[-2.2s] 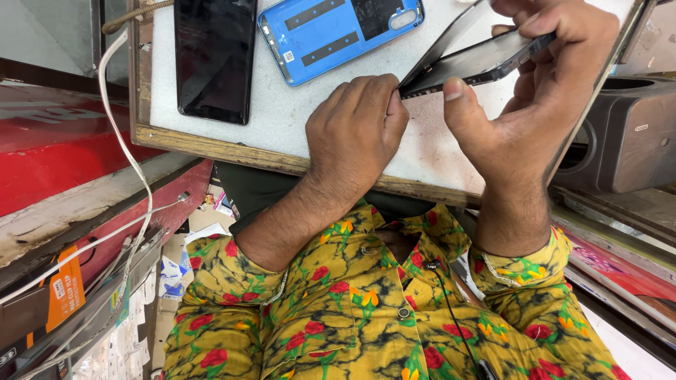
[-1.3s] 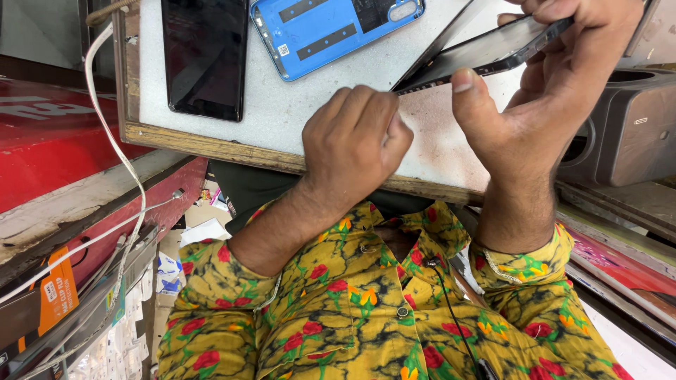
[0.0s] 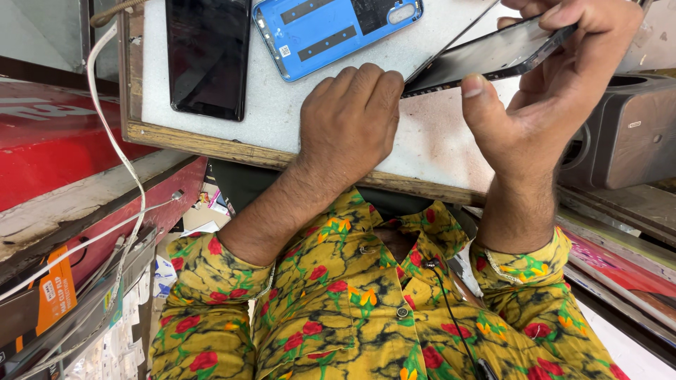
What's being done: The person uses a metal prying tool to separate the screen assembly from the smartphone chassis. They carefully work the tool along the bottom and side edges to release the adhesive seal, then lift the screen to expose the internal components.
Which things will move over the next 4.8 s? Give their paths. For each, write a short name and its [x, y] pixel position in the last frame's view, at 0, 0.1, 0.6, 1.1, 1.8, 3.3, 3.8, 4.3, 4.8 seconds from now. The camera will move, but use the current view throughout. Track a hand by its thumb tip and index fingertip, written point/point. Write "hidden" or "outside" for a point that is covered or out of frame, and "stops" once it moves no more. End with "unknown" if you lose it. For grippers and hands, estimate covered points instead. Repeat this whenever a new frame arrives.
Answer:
opened smartphone chassis with loose screen: [488, 55] [485, 58] [484, 96] [506, 83] [522, 70] [451, 22] [467, 50] [455, 28] [440, 25]
left hand: [392, 98]/[392, 84] [393, 99]/[389, 90] [379, 108]/[373, 70] [461, 125]/[455, 99] [485, 150]/outside [450, 94]/outside [446, 122]/outside [450, 103]/outside [447, 98]/outside
right hand: [472, 83]/[552, 36] [474, 89]/[554, 39] [477, 138]/[545, 85] [583, 107]/[542, 93] [547, 106]/[581, 29] outside outside unknown

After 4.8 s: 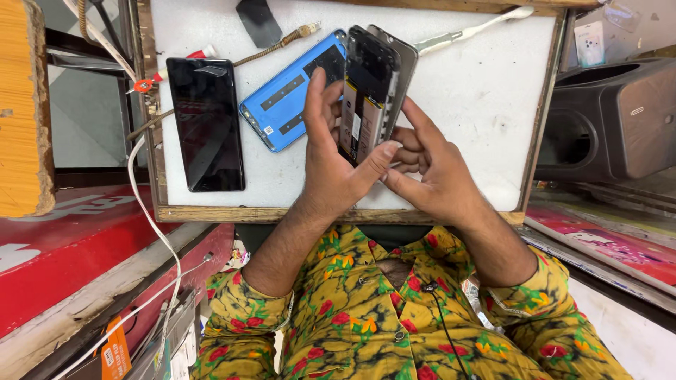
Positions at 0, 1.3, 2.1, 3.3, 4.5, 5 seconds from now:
opened smartphone chassis with loose screen: [372, 95] [387, 108] [390, 113] stops
left hand: [391, 146]/[317, 80] [389, 167]/[340, 97] [393, 164]/[352, 107] [388, 161]/[352, 111] stops
right hand: [387, 173]/[406, 94] [412, 136]/[439, 63] [428, 114]/[441, 69] [419, 121]/[434, 69] [433, 106]/[436, 79] [433, 104]/[436, 77]

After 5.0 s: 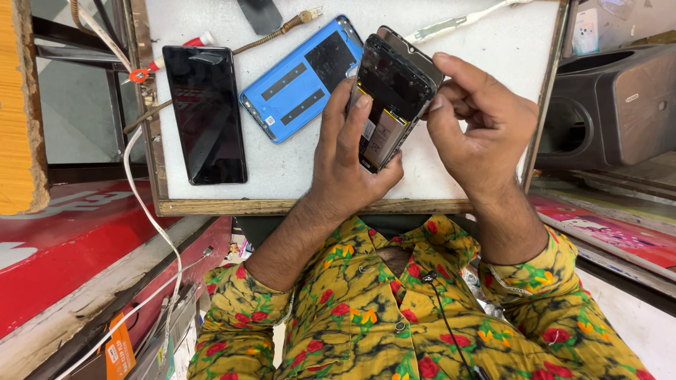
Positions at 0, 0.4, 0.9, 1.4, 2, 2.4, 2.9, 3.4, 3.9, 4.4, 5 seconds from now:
opened smartphone chassis with loose screen: [394, 100] [394, 100] [396, 101] [398, 102] [401, 103] [402, 103] [405, 104] [408, 106] [409, 106] [413, 110] [417, 112]
left hand: [396, 150]/[366, 102] [394, 148]/[368, 100] [395, 150]/[369, 102] [397, 150]/[373, 103] [399, 150]/[375, 102] [397, 150]/[380, 105] [398, 148]/[382, 107] [398, 150]/[386, 112] [398, 151]/[393, 116] [399, 152]/[401, 120] [400, 153]/[410, 126]
right hand: [442, 90]/[446, 62] [448, 88]/[446, 62] [449, 86]/[447, 60] [454, 80]/[450, 60] [458, 77]/[449, 63] [458, 81]/[452, 68] [459, 83]/[456, 74] [471, 89]/[462, 76] [470, 90]/[464, 81] [479, 93]/[470, 85] [480, 96]/[473, 91]

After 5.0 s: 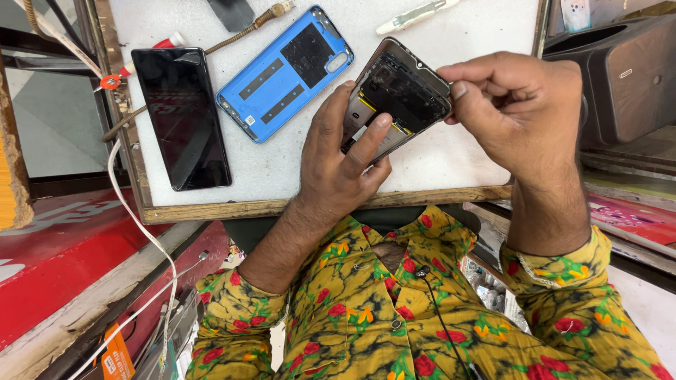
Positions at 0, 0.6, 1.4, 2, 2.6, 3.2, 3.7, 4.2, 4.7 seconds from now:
left hand: [384, 146]/[386, 118] [385, 147]/[388, 117] [383, 147]/[392, 117] [383, 143]/[401, 120] [383, 149]/[398, 122] [381, 147]/[391, 116] [382, 151]/[398, 119] [381, 150]/[391, 117] [381, 144]/[375, 107]
right hand: [459, 82]/[451, 77] [457, 90]/[453, 79] [459, 81]/[454, 73] [468, 86]/[460, 71] [470, 85]/[461, 78] [473, 104]/[457, 72] [466, 100]/[458, 77] [465, 96]/[456, 78] [450, 88]/[454, 73]

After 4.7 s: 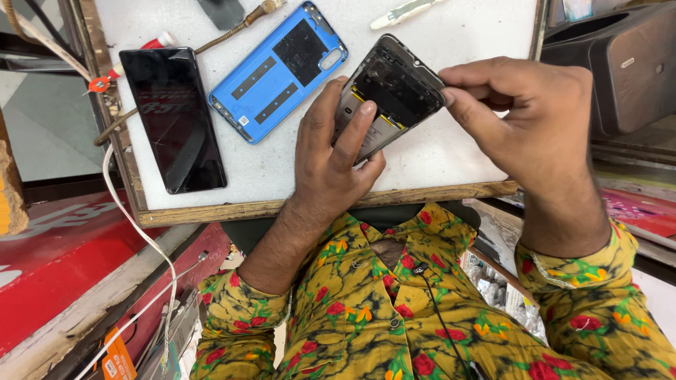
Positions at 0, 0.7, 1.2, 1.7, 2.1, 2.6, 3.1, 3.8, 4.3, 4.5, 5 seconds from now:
opened smartphone chassis with loose screen: [386, 99] [355, 91] [358, 95] [394, 121] [432, 82] [423, 107] [411, 117] [411, 110] [402, 90] stops
left hand: [377, 143]/[369, 107] [367, 139]/[318, 87] [370, 143]/[323, 94] [389, 186]/[350, 81] [339, 133]/[339, 128] [361, 136]/[374, 136] [357, 141]/[364, 138] [342, 162]/[338, 168] [348, 147]/[351, 125] [352, 148]/[354, 125] [348, 135]/[338, 125]
right hand: [446, 86]/[449, 70] [450, 95]/[459, 92] [426, 76]/[422, 67] [421, 108]/[418, 32] [500, 74]/[502, 45] [476, 139]/[501, 103] [445, 184]/[488, 137] [439, 127]/[506, 81] [418, 96]/[484, 56] [413, 92]/[477, 58] [409, 87]/[464, 66]

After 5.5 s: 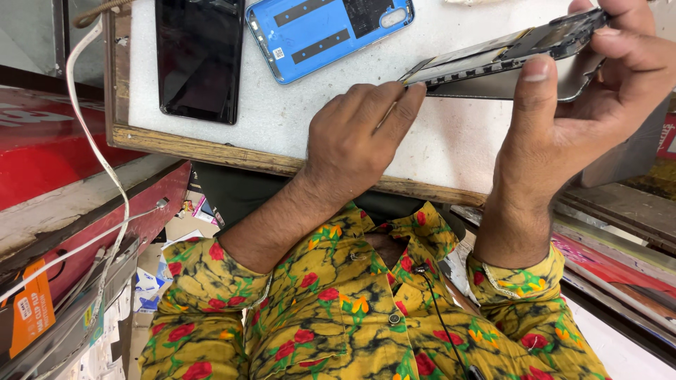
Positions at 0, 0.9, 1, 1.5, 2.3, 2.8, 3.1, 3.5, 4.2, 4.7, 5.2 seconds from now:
opened smartphone chassis with loose screen: [502, 58] [497, 62] [497, 62] [494, 66] [475, 74] [454, 31] [459, 31] [467, 37] [466, 45] [475, 49] [472, 52]
left hand: [404, 114]/[408, 88] [406, 98]/[408, 84] [404, 99]/[407, 86] [397, 138]/[384, 135] [450, 127]/[471, 8] [471, 49]/outside [481, 51]/outside [482, 66]/outside [482, 79]/outside [483, 101]/outside [474, 101]/outside
right hand: [527, 62]/[599, 48] [512, 71]/[586, 56] [512, 74]/[584, 58] [520, 74]/[594, 55] [474, 130]/[544, 51] [468, 85]/[480, 44] [476, 77]/[488, 45] [484, 86]/[501, 36] [498, 56]/[494, 51] [520, 55]/[509, 52] [513, 65]/[514, 49]

